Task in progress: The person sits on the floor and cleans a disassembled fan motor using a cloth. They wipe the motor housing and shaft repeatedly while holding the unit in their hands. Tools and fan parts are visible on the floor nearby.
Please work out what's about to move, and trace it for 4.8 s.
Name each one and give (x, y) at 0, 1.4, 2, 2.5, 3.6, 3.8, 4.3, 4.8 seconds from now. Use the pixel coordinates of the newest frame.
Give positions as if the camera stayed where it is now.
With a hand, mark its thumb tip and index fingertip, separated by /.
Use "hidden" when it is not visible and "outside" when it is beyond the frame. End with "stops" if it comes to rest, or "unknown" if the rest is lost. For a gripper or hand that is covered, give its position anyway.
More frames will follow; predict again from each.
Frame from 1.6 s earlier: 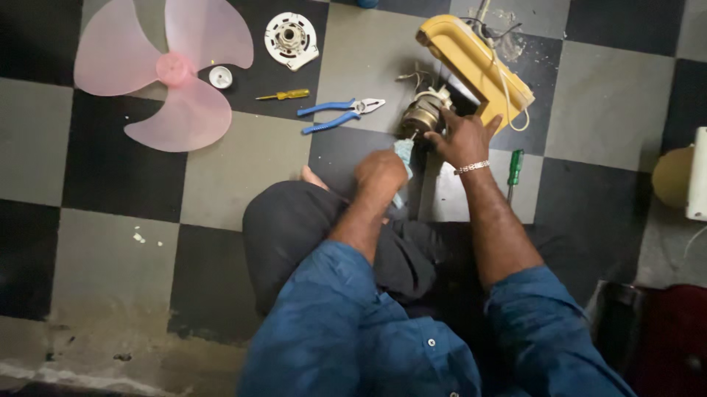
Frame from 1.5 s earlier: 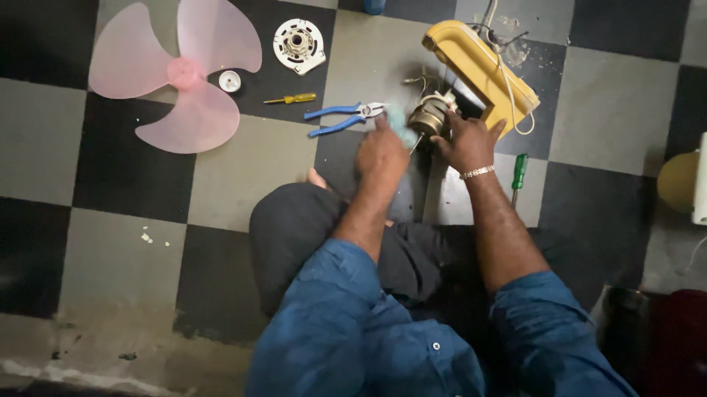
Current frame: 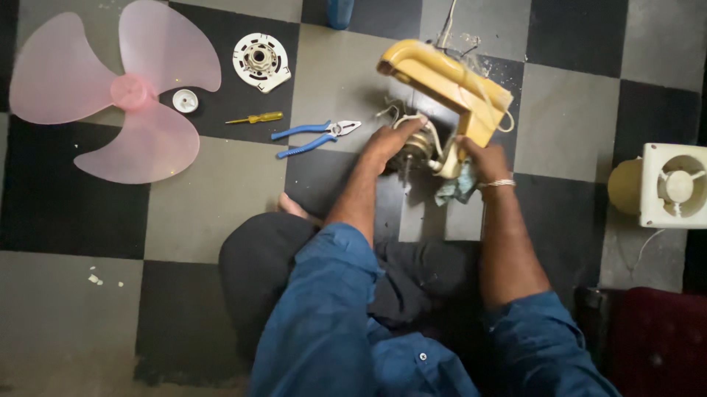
fan motor with yellow stand: (421, 141) (451, 127) stops
blue-green cloth: (456, 186) (561, 121) (458, 131) (460, 150) (441, 197) (437, 186) stops
left hand: (422, 121)/(419, 130) (399, 110)/(424, 101) (410, 104)/(430, 104) (417, 106)/(432, 108) (402, 109)/(419, 107) (403, 112)/(420, 110) (409, 108)/(426, 109) (410, 108)/(426, 109)
right hand: (462, 139)/(462, 144) (604, 132)/(606, 125) (457, 146)/(475, 129) (474, 140)/(479, 133) (441, 189)/(451, 180) (496, 153)/(501, 144) (516, 127)/(517, 119) (514, 128)/(517, 118)

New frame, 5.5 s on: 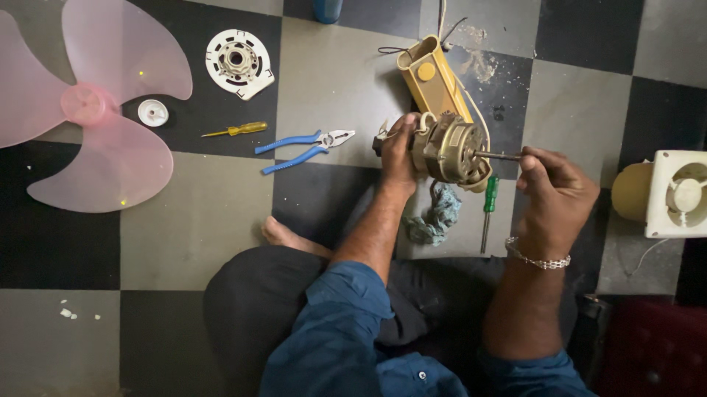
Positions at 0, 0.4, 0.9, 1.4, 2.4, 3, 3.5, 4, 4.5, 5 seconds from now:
fan motor with yellow stand: (446, 148) (449, 148) (442, 143) (446, 143) (459, 155) (469, 163) (472, 169) stops
blue-green cloth: (437, 216) (437, 216) (437, 216) (466, 220) (463, 212) (484, 212) (486, 215) (490, 216) (482, 218) (486, 214)
left hand: (406, 118)/(423, 118) (407, 119)/(424, 117) (401, 117)/(417, 114) (406, 117)/(422, 114) (428, 122)/(438, 120) (445, 131)/(451, 126) (450, 133)/(456, 131) (454, 136)/(458, 134) (453, 136)/(456, 132) (447, 134)/(451, 130)
right hand: (524, 157)/(530, 150) (526, 156)/(531, 149) (454, 208)/(468, 207) (478, 217)/(478, 201) (488, 186)/(495, 177) (521, 170)/(530, 168) (523, 179)/(530, 177) (530, 174)/(536, 175) (515, 179)/(530, 179) (528, 174)/(531, 162)

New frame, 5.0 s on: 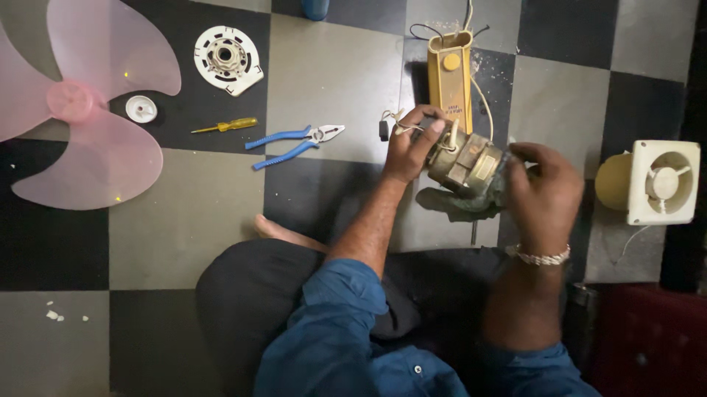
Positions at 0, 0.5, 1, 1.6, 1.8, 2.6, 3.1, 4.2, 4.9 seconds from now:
fan motor with yellow stand: (464, 161) (442, 149) (441, 147) (446, 148) (445, 148) (440, 151) (435, 143) stops
blue-green cloth: (477, 202) (529, 195) (490, 158) (494, 159) (491, 169) (486, 157) (493, 186) (467, 196) (458, 197)
left hand: (438, 126)/(441, 122) (410, 112)/(419, 113) (412, 111)/(420, 112) (418, 113)/(424, 114) (418, 113)/(425, 114) (411, 114)/(418, 115) (401, 111)/(411, 111) stops
right hand: (516, 162)/(518, 151) (562, 158)/(561, 151) (481, 154)/(482, 142) (481, 144)/(489, 131) (482, 145)/(489, 138) (478, 157)/(469, 146) (510, 164)/(503, 150) (469, 155)/(473, 144) (468, 145)/(475, 144)

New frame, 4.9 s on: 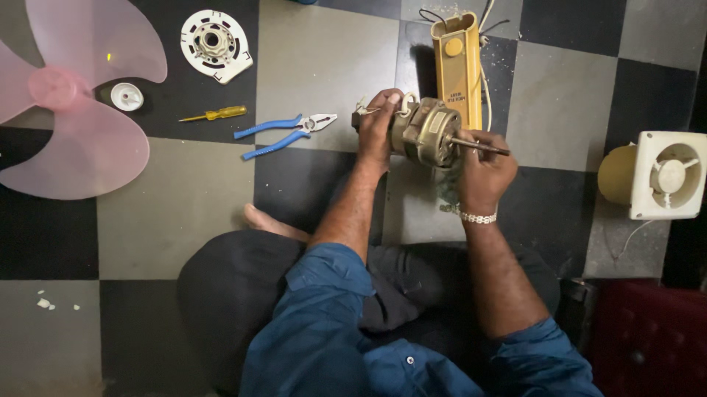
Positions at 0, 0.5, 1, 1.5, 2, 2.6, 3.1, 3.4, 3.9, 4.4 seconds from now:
blue-green cloth: (451, 187) (454, 187) (455, 187) (453, 189) (453, 199) (432, 190) (433, 195) (431, 188) (462, 174) (453, 169)
right hand: (462, 134)/(469, 132) (467, 138)/(472, 130) (468, 141)/(471, 129) (466, 133)/(469, 131) (459, 164)/(459, 152) (455, 158)/(460, 152) (457, 157)/(459, 156) (456, 155)/(460, 153) (503, 141)/(513, 128) (475, 149)/(485, 124)

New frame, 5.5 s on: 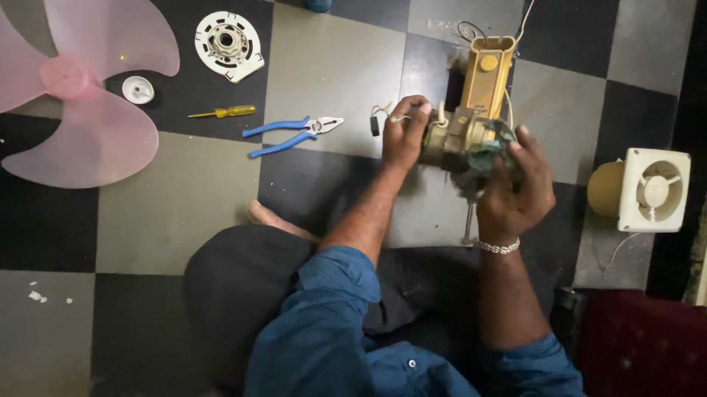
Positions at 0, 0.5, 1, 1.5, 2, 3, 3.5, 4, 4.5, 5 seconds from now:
fan motor with yellow stand: (455, 137) (454, 142) (458, 135) (451, 122) (451, 120) (445, 119) (462, 145) (459, 159) (430, 156) (405, 149)
blue-green cloth: (486, 161) (453, 205) (498, 169) (466, 171) (465, 163) (438, 166) (474, 208) (440, 211) (419, 201) (407, 191)
left hand: (426, 108)/(428, 107) (441, 117)/(442, 116) (441, 109)/(437, 108) (419, 97)/(416, 101) (416, 95)/(413, 104) (410, 99)/(409, 108) (442, 122)/(437, 112) (441, 136)/(436, 113) (424, 131)/(418, 134) (385, 123)/(386, 126)
right hand: (507, 155)/(522, 143) (463, 149)/(459, 136) (462, 161)/(458, 150) (421, 193)/(437, 161) (444, 182)/(444, 161) (452, 167)/(466, 157) (557, 185)/(496, 160) (485, 164)/(464, 154) (449, 168)/(445, 138) (427, 162)/(424, 138)

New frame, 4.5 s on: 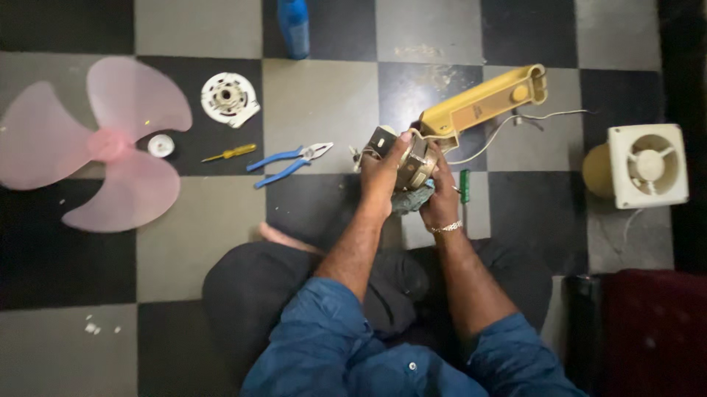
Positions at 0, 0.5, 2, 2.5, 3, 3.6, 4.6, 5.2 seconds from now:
fan motor with yellow stand: (413, 158) (394, 155) (385, 162) stops
blue-green cloth: (411, 200) (401, 193) (385, 180) (403, 192) (405, 199) (421, 191) (417, 177) (414, 177)
left hand: (401, 136)/(400, 140) (371, 135)/(375, 138) (379, 161)/(374, 152) stops
right hand: (432, 166)/(427, 140) (413, 164)/(410, 143) (394, 166)/(401, 139) (423, 165)/(428, 153) (410, 156)/(409, 150) (429, 177)/(432, 165) (412, 154)/(410, 140) (407, 154)/(401, 147)

